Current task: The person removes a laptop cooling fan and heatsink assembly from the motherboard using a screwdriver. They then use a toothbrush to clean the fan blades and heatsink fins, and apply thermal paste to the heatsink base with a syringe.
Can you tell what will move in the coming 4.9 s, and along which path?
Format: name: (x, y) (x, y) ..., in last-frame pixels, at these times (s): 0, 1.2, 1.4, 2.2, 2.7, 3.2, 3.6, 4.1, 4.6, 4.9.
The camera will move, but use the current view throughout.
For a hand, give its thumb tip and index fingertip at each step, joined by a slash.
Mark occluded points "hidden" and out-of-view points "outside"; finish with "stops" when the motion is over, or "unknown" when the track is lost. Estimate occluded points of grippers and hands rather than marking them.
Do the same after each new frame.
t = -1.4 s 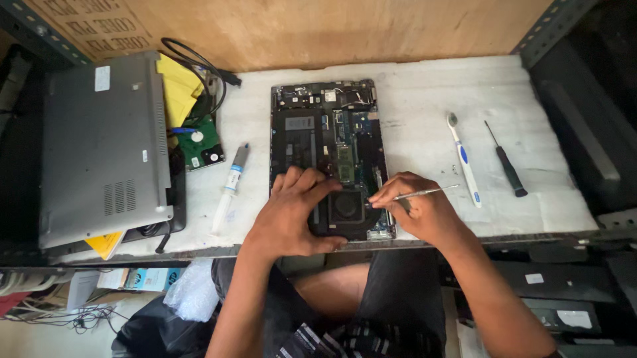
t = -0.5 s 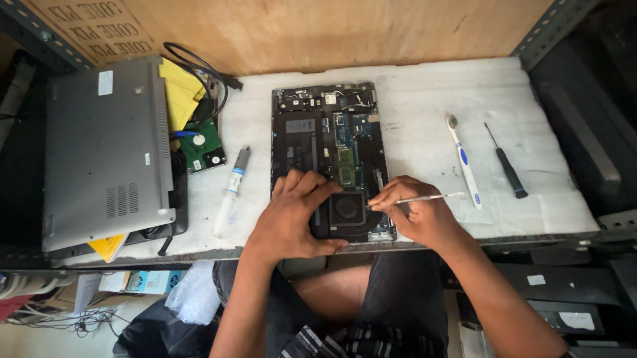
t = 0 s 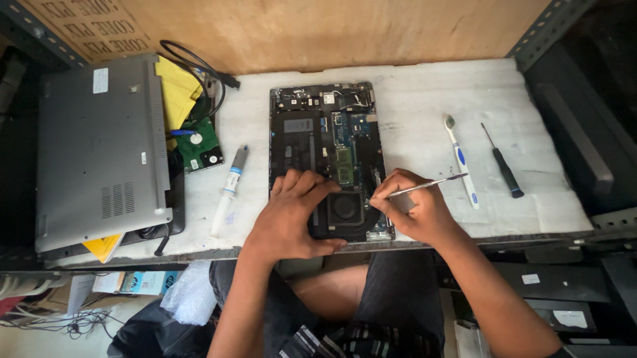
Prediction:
thin metal spudger tool: (418, 187) (417, 203) (414, 203) (418, 203) (424, 201) (435, 177) (437, 167) (406, 171) (396, 183) (395, 184)
right hand: (374, 202)/(381, 200) (385, 177)/(393, 176) (384, 177)/(393, 176) (383, 186)/(391, 183) (392, 173)/(397, 171) (404, 174)/(395, 171) (395, 185)/(389, 183) (370, 200)/(385, 190) (362, 207)/(379, 201) (361, 206)/(379, 200)

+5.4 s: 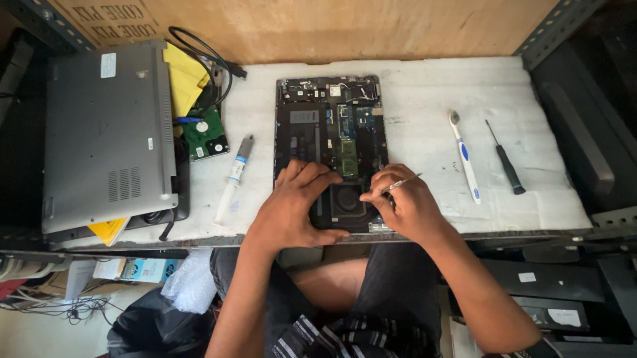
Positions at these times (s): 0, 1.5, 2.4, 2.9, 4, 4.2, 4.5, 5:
thin metal spudger tool: (394, 186) (410, 178) (406, 180) (405, 175) (412, 181) (418, 182) (409, 197) (393, 224)
left hand: (342, 239)/(337, 177) (338, 232)/(338, 173) (339, 233)/(337, 173) (339, 233)/(337, 173) (342, 232)/(341, 174) (342, 231)/(341, 174) (345, 240)/(342, 179) (294, 223)/(264, 198)
right hand: (361, 198)/(379, 193) (376, 190)/(385, 188) (373, 190)/(384, 186) (370, 192)/(383, 185) (377, 171)/(393, 172) (378, 172)/(394, 174) (372, 191)/(385, 184) (374, 207)/(371, 201)

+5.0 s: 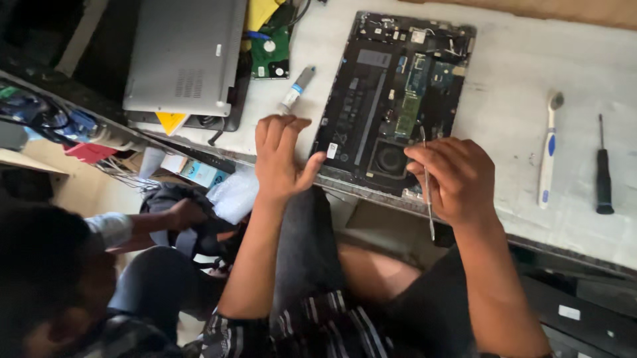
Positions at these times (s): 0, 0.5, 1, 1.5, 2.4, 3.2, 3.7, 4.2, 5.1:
thin metal spudger tool: (427, 183) (443, 173) (462, 154) (485, 143) (487, 122) (498, 116) (483, 138) (502, 130) (495, 153)
left hand: (327, 154)/(305, 123) (312, 145)/(304, 129) (314, 143)/(305, 130) (313, 144)/(308, 122) (302, 144)/(296, 125) (306, 147)/(302, 132) (321, 144)/(311, 118) (323, 143)/(310, 114) (340, 148)/(337, 100)
right hand: (413, 161)/(411, 152) (411, 147)/(411, 136) (422, 139)/(423, 136) (449, 132)/(433, 123) (455, 130)/(445, 133) (453, 141)/(447, 145) (437, 150)/(438, 147) (480, 134)/(463, 143) (461, 159)/(457, 149)

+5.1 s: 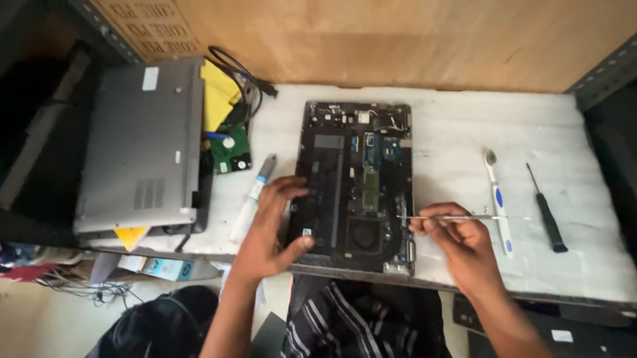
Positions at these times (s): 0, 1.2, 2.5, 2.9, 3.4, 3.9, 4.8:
thin metal spudger tool: (458, 217) (428, 203) (429, 215) (480, 184) (483, 180) (479, 183) (436, 206)
left hand: (314, 242)/(303, 194) (348, 256)/(356, 206) (380, 232)/(382, 218) (380, 231)/(377, 229) (385, 236)/(382, 221) (386, 243)/(382, 225) (372, 252)/(371, 196)
right hand: (429, 226)/(424, 216) (398, 228)/(405, 218) (399, 229)/(407, 221) (428, 199)/(442, 191) (430, 199)/(446, 188) (428, 201)/(441, 193) (403, 231)/(417, 215)

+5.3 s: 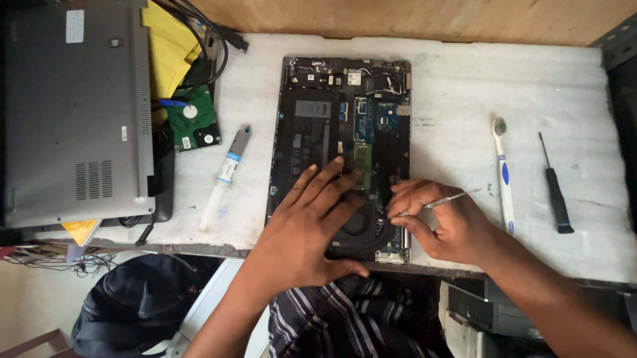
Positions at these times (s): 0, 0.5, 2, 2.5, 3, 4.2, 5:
thin metal spudger tool: (436, 203) (435, 217) (437, 209) (396, 180) (401, 215) (408, 218) (408, 218)
left hand: (367, 276)/(361, 200) (363, 279)/(357, 195) (363, 280)/(353, 189) stops
right hand: (397, 218)/(413, 210) (397, 222)/(412, 218) (394, 221)/(408, 206) (382, 212)/(380, 191) (381, 217)/(383, 218) (386, 216)/(384, 218) (383, 216)/(392, 225)

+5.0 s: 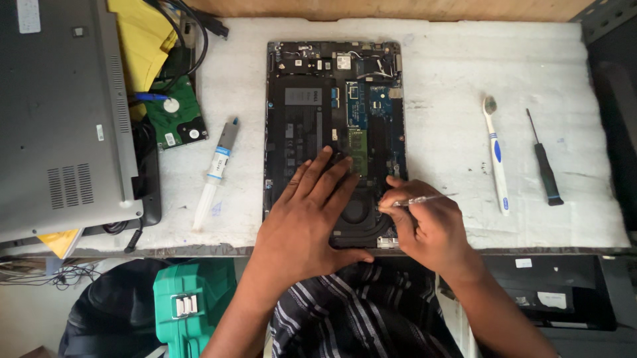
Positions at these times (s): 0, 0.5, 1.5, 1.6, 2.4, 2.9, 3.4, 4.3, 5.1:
thin metal spudger tool: (409, 201) (416, 204) (435, 187) (436, 190) (438, 184) (433, 192) (427, 203) (432, 186) (421, 208)
right hand: (383, 201)/(393, 209) (390, 200)/(393, 207) (398, 199)/(398, 200) (399, 199)/(398, 201) (398, 196)/(398, 193) (399, 200)/(397, 202) (396, 199)/(396, 204) (391, 197)/(395, 198) (395, 201)/(391, 202)

